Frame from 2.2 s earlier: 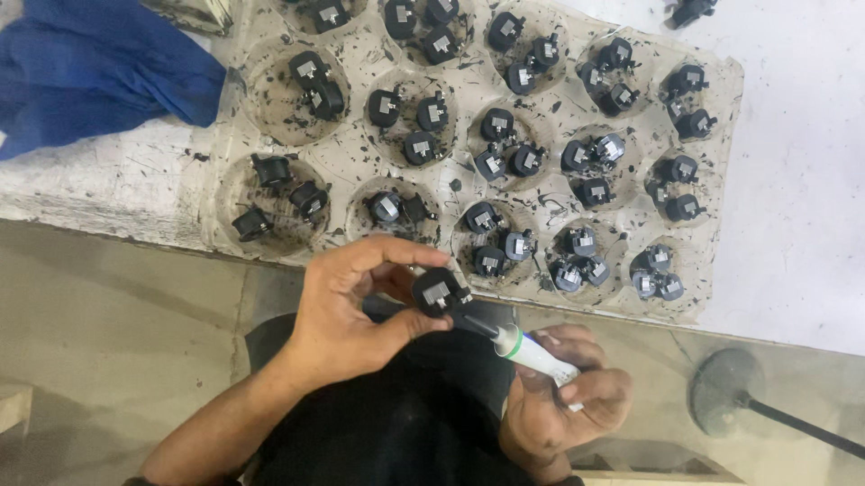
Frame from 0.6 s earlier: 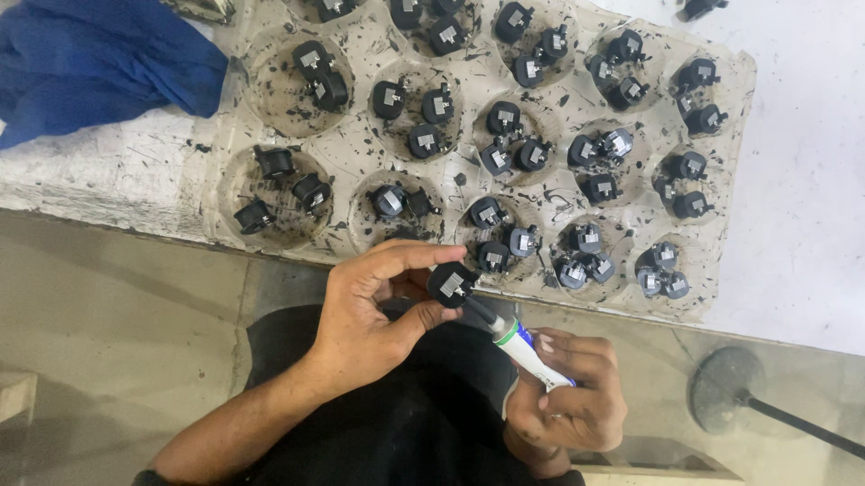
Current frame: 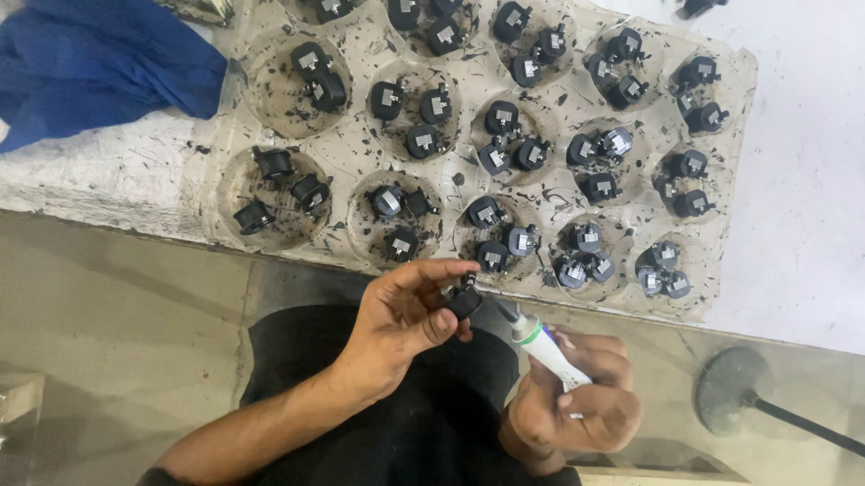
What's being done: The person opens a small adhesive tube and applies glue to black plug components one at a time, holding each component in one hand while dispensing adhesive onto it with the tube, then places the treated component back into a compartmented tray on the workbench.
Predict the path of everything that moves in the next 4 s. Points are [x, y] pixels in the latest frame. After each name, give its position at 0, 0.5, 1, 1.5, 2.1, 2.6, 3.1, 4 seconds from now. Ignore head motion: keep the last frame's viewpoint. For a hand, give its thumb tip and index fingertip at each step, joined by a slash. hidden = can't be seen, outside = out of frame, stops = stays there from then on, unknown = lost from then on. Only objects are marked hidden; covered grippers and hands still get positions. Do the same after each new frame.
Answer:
white adhesive tube with green band: [545, 350] [530, 348] [523, 340] [527, 336] [518, 334] [516, 330] [528, 343] [506, 351]
black plug component: [462, 298] [462, 306] [450, 299] [270, 79] hidden hidden [264, 87] [264, 87]
black plug component: [327, 92] [327, 92] [327, 92] [327, 92] [331, 94] [333, 96] [337, 245] [430, 291]
left hand: [456, 319]/[467, 273] [453, 325]/[471, 284] [434, 310]/[458, 275] [275, 98]/[257, 56] [313, 102]/[334, 92] [323, 101]/[339, 77] [374, 243]/[359, 206] [431, 311]/[439, 257]
right hand: [541, 346]/[574, 383] [534, 347]/[561, 384] [524, 342]/[554, 385] [525, 337]/[560, 372] [515, 335]/[547, 371] [517, 336]/[547, 367] [525, 349]/[565, 375] [514, 347]/[540, 386]

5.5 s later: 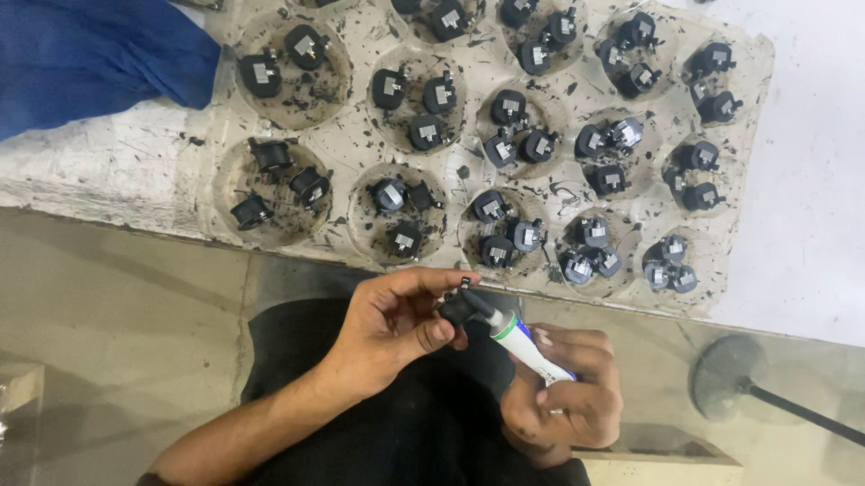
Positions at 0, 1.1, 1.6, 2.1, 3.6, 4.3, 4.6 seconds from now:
white adhesive tube with green band: [520, 344] [516, 338] [513, 333] [534, 323] [513, 350] [524, 341] [516, 345]
black plug component: [457, 305] [306, 104] [316, 103] stops
black plug component: [305, 46] [305, 46] [307, 53] [334, 66] [436, 283] [440, 290] [442, 302]
left hand: [452, 327]/[466, 278] [293, 131]/[310, 82] [306, 93]/[310, 53] [347, 104]/[337, 62] [440, 307]/[448, 250] [441, 316]/[452, 261] [438, 324]/[451, 272]
right hand: [526, 344]/[555, 385] [512, 336]/[550, 374] [507, 332]/[547, 367] [527, 328]/[562, 362] [521, 344]/[544, 391] [523, 338]/[558, 380] [521, 344]/[553, 383]

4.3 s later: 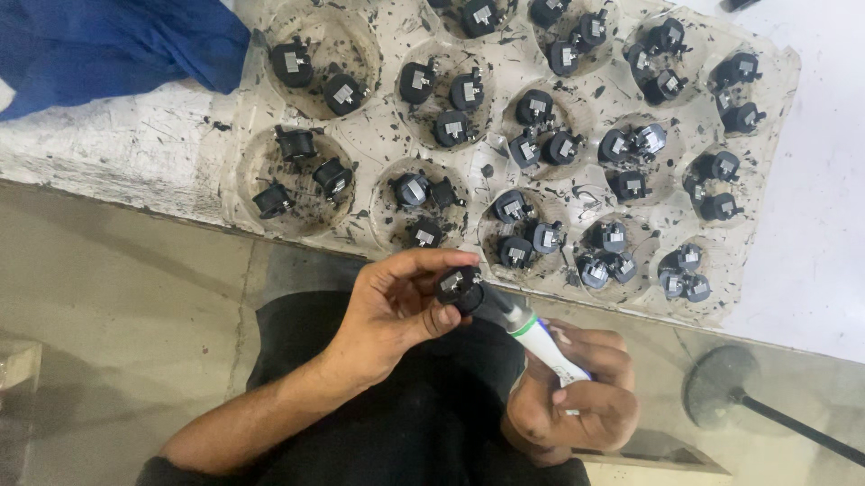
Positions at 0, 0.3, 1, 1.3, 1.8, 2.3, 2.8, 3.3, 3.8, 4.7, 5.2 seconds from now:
white adhesive tube with green band: [539, 343] [530, 347] [525, 340] [525, 341] [539, 327] [536, 318] [527, 317] [539, 325] [508, 342] [510, 341] [534, 334]
black plug component: [459, 289] [461, 300] [457, 297] [453, 299] [362, 33] [341, 40] stops
black plug component: [273, 201] [273, 201] [273, 201] [273, 201] [273, 201] [273, 201] [271, 196] [371, 221] [430, 270] [437, 270] [451, 278]
left hand: [457, 314]/[470, 260] [454, 322]/[469, 271] [440, 315]/[458, 273] [435, 315]/[453, 271] [369, 71]/[342, 16] [348, 62]/[307, 26] [294, 210]/[276, 176] [362, 226]/[367, 181] [431, 289]/[433, 238] [440, 296]/[446, 239] [454, 304]/[458, 250]
right hand: [538, 340]/[573, 384] [535, 346]/[567, 386] [527, 338]/[557, 379] [529, 340]/[565, 382] [534, 324]/[571, 363] [531, 316]/[564, 354] [526, 318]/[560, 352] [533, 333]/[570, 359] [504, 339]/[543, 374] [510, 334]/[537, 375] [525, 336]/[555, 371]

